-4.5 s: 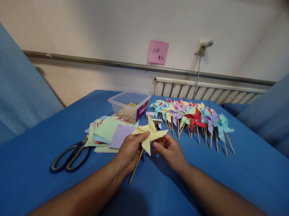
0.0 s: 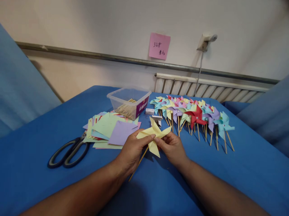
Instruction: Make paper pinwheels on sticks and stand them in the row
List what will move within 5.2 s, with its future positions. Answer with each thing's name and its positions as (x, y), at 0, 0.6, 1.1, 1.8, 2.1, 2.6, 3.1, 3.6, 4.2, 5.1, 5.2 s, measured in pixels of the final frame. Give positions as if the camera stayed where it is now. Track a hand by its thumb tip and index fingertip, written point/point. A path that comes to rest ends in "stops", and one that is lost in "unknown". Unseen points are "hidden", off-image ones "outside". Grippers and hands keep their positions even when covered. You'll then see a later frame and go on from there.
yellow paper pinwheel on a stick: (154, 136) (153, 134) (153, 133) (151, 131) (150, 130) (149, 130) (152, 133) (152, 134) (151, 132) stops
left hand: (156, 135)/(155, 130) (156, 134)/(152, 130) (156, 133)/(152, 130) (152, 131)/(151, 127) (151, 130)/(148, 129) (150, 131)/(148, 130) (153, 134)/(152, 132) (154, 135)/(152, 133) (153, 133)/(150, 133) (151, 130)/(147, 133) (151, 130)/(148, 134)
right hand: (154, 138)/(155, 136) (159, 139)/(157, 125) (156, 143)/(161, 123) (155, 138)/(158, 133) (151, 142)/(153, 148) (156, 138)/(157, 141) (148, 150)/(156, 131) (154, 142)/(155, 134) (160, 134)/(159, 133) (139, 161)/(143, 154) (140, 157)/(144, 155)

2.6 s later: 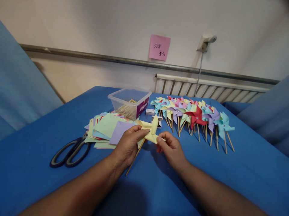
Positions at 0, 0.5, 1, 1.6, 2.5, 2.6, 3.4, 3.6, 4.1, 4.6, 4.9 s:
yellow paper pinwheel on a stick: (149, 130) (152, 133) (153, 134) (152, 132) (151, 130) (152, 131) (157, 125) stops
left hand: (150, 130)/(149, 130) (154, 134)/(153, 132) (154, 135)/(153, 133) (153, 133)/(150, 133) (151, 130)/(148, 133) (152, 130)/(148, 134) (151, 127)/(153, 135) (152, 127)/(152, 134) (152, 127)/(152, 134) (152, 127)/(152, 132) (157, 134)/(155, 133)
right hand: (156, 138)/(157, 141) (148, 149)/(157, 131) (154, 142)/(155, 134) (160, 134)/(160, 133) (140, 160)/(144, 154) (141, 157)/(144, 155) (153, 143)/(149, 150) (152, 143)/(148, 150) (150, 145)/(146, 152) (150, 143)/(148, 152) (150, 143)/(146, 151)

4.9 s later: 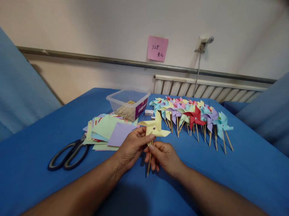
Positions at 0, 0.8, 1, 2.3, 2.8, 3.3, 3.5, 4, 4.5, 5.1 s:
yellow paper pinwheel on a stick: (154, 127) (153, 127) (152, 128) (148, 131) (145, 126) (144, 123) (143, 123) (157, 115) (167, 115) (167, 116)
left hand: (155, 135)/(154, 135) (156, 137)/(154, 134) (144, 125)/(145, 121) (149, 129)/(149, 131) (146, 126)/(145, 127) (146, 123)/(144, 123) (146, 123)/(145, 121) (150, 128)/(148, 123) (151, 130)/(150, 130) (155, 136)/(154, 135)
right hand: (148, 145)/(145, 153) (148, 146)/(145, 153) (147, 148)/(144, 153) (148, 146)/(146, 152) (138, 166)/(139, 166) (139, 155)/(146, 155) (139, 154)/(147, 153) (150, 140)/(156, 143) (170, 133)/(172, 136) (170, 134)/(170, 138)

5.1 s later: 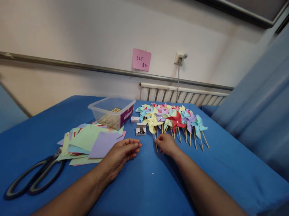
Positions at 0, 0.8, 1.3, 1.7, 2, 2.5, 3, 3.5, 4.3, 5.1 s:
yellow paper pinwheel on a stick: (153, 123) (150, 123) (156, 120) (153, 122) (156, 114) (162, 113) (190, 120) (186, 120) stops
left hand: (140, 144)/(140, 143) (143, 148)/(143, 146) (143, 149)/(143, 147) (145, 150)/(144, 148) (144, 150)/(144, 148) (144, 149)/(144, 148) (145, 149)/(144, 149) (146, 150)/(145, 150) (150, 160)/(148, 158) (145, 171)/(147, 170)
right hand: (156, 141)/(157, 144) (153, 141)/(155, 142) (156, 139)/(157, 143) (156, 139)/(158, 143) (156, 135)/(157, 138) (166, 134)/(166, 137) (190, 138)/(191, 142) (188, 138)/(190, 142) (192, 144)/(189, 139) (148, 206)/(142, 193)

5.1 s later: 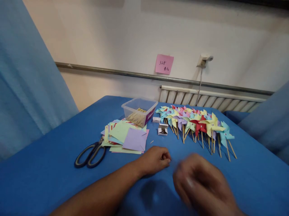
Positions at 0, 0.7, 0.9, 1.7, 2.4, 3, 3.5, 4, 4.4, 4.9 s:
purple paper square with slits: (135, 139) (138, 139) (138, 138) (160, 145) (164, 139) (163, 137) (164, 139) (164, 141) (163, 142) (170, 134)
light green paper square with slits: hidden hidden hidden hidden hidden hidden hidden hidden (159, 153) (152, 137)
left hand: (170, 164)/(171, 164) (137, 138)/(136, 127) (135, 136)/(136, 124) (160, 132)/(154, 127) (160, 135)/(155, 139) (159, 134)/(153, 139) (161, 136)/(154, 139) (161, 135)/(157, 139) (160, 133)/(160, 138) (152, 129)/(147, 133)
right hand: (179, 191)/(171, 180) (165, 142)/(164, 142) (164, 144)/(163, 144) (165, 139)/(164, 142) (172, 134)/(169, 135) (170, 137)/(171, 129) (172, 138)/(172, 132) (169, 139)/(167, 139) (170, 139)/(167, 138) (176, 134)/(173, 131)

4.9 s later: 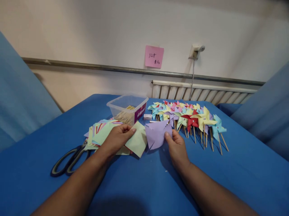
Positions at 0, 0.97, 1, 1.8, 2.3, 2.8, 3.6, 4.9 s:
purple paper square with slits: (158, 133) (148, 139) (149, 139) (153, 140) (150, 143) (150, 145) (150, 141) (146, 137)
light green paper square with slits: (136, 139) (114, 134) stops
left hand: (138, 129)/(134, 134) (147, 136)/(144, 137) (147, 135)/(144, 137) (145, 134)/(148, 135) (141, 129)/(146, 133) (143, 131)/(147, 134) (150, 139)/(152, 136) (148, 137)/(150, 134)
right hand: (165, 133)/(163, 130) (158, 136)/(160, 143) (158, 136)/(160, 143) (161, 135)/(159, 133) (160, 136)/(157, 134) (159, 137)/(158, 137) (159, 136)/(160, 135) (153, 144)/(154, 147)

